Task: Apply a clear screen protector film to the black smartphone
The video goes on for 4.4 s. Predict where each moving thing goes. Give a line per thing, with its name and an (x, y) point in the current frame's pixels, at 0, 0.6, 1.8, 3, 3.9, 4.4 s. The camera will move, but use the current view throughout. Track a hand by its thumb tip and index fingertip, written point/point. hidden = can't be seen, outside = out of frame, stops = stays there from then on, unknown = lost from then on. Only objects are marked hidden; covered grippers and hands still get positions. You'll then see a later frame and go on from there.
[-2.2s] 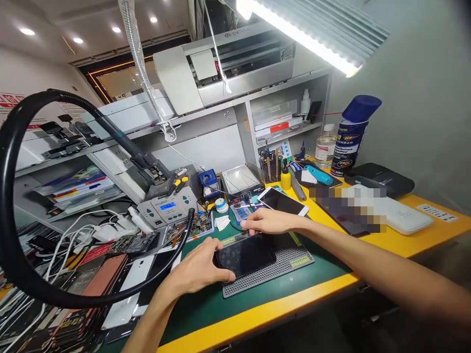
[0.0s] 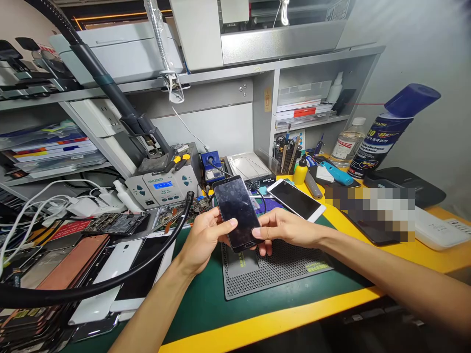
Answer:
black smartphone: (238, 214) (242, 218) (251, 225) (252, 239) (250, 243) (248, 244)
left hand: (242, 219)/(243, 211) (245, 227)/(249, 217) (253, 236)/(256, 222) (231, 214)/(238, 228) (232, 214)/(227, 227) (236, 212)/(222, 228)
right hand: (254, 236)/(257, 247) (256, 236)/(259, 234) (258, 230)/(248, 224) (259, 245)/(258, 242) (256, 250)/(257, 249) (255, 252)/(268, 249)

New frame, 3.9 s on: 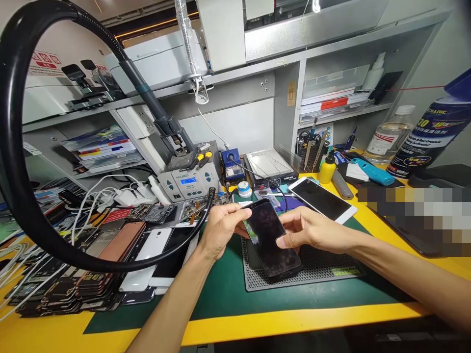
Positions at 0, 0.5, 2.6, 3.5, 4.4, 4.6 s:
black smartphone: (271, 239) (269, 240) (266, 224) (266, 230) (272, 235) (269, 221)
left hand: (253, 210)/(248, 222) (257, 208)/(243, 222) (261, 206)/(262, 204) (264, 211)/(264, 209) (263, 209)/(274, 210) (260, 206)/(287, 213)
right hand: (277, 247)/(278, 246) (276, 248)/(290, 246) (283, 228)/(272, 226) (284, 236)/(278, 235) (285, 202)/(274, 194) (287, 193)/(278, 186)

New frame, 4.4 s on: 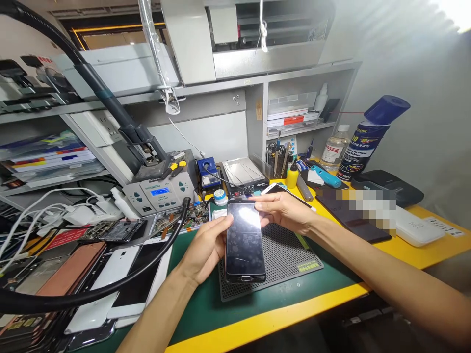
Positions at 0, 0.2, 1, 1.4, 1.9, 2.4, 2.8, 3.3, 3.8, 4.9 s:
black smartphone: (244, 241) (242, 228) (238, 220) (245, 223) (253, 234) (229, 217) (219, 214) (228, 218) (238, 223) (238, 224)
clear screen protector film: hidden hidden hidden hidden hidden hidden hidden (230, 218) (240, 223) (240, 224)
left hand: (235, 216)/(246, 216) (232, 213)/(257, 218) (227, 212)/(251, 207) (233, 214)/(256, 209) (242, 218)/(268, 230) (216, 207)/(241, 208) (207, 204)/(230, 204) (220, 207)/(234, 204) (234, 213)/(239, 203) (235, 214)/(237, 201)
right hand: (255, 208)/(246, 201) (257, 199)/(250, 194) (227, 247)/(235, 211) (232, 230)/(244, 216) (248, 200)/(255, 214) (251, 197)/(250, 208) (239, 230)/(240, 236) (238, 221)/(239, 228) (245, 214)/(243, 221) (247, 214)/(243, 220)

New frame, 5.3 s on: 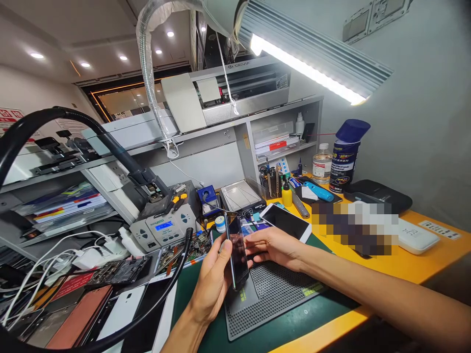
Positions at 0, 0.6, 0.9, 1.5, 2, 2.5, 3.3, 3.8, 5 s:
black smartphone: (236, 250) (236, 250) (235, 249) (234, 249) (222, 242) (209, 238) (193, 238) (189, 238) (189, 240)
clear screen protector film: (239, 249) (239, 249) (239, 248) (239, 245) (243, 233) (284, 183) (264, 174) (255, 170) hidden
left hand: (232, 240)/(234, 227) (231, 240)/(236, 228) (231, 240)/(238, 229) (230, 239)/(237, 228) (215, 234)/(224, 227) (198, 230)/(216, 225) (183, 230)/(201, 224) (177, 230)/(199, 224) (175, 229)/(200, 227)
right hand: (245, 238)/(243, 244) (244, 241)/(245, 247) (243, 240)/(245, 246) (243, 240)/(243, 245) (253, 225)/(255, 228) (287, 184)/(290, 186) unknown

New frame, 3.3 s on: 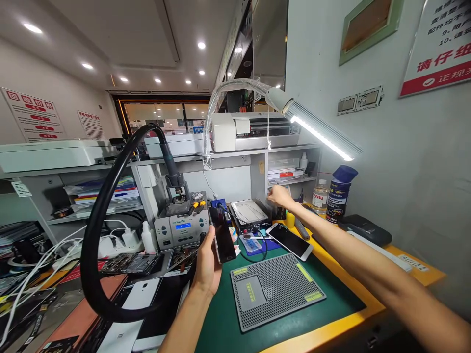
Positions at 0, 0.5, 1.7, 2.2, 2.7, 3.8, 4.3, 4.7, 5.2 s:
clear screen protector film: (274, 195) (265, 191) hidden hidden hidden hidden hidden hidden hidden
left hand: (218, 225)/(228, 225) (214, 224)/(226, 225) (211, 223)/(226, 227) (212, 223)/(226, 227) (211, 223)/(226, 226) (218, 225)/(228, 224) (218, 226)/(228, 226) (217, 225)/(228, 226) (226, 230)/(230, 227)

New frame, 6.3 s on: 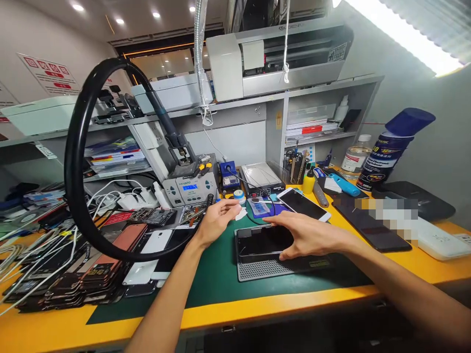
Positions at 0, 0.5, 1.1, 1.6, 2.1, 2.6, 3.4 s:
small white wipe: (241, 214) (239, 212) (231, 208) (262, 238) (254, 243) (270, 238) (246, 255)
left hand: (241, 206)/(241, 203) (241, 211)/(241, 206) (232, 211)/(234, 207) (253, 233)/(256, 237) (232, 219)/(238, 221) stops
right hand: (281, 260)/(262, 220) (279, 263)/(261, 223) (279, 201)/(281, 206) (285, 194)/(286, 200) (262, 270)/(251, 246) (275, 262)/(266, 239) (250, 287)/(242, 259)

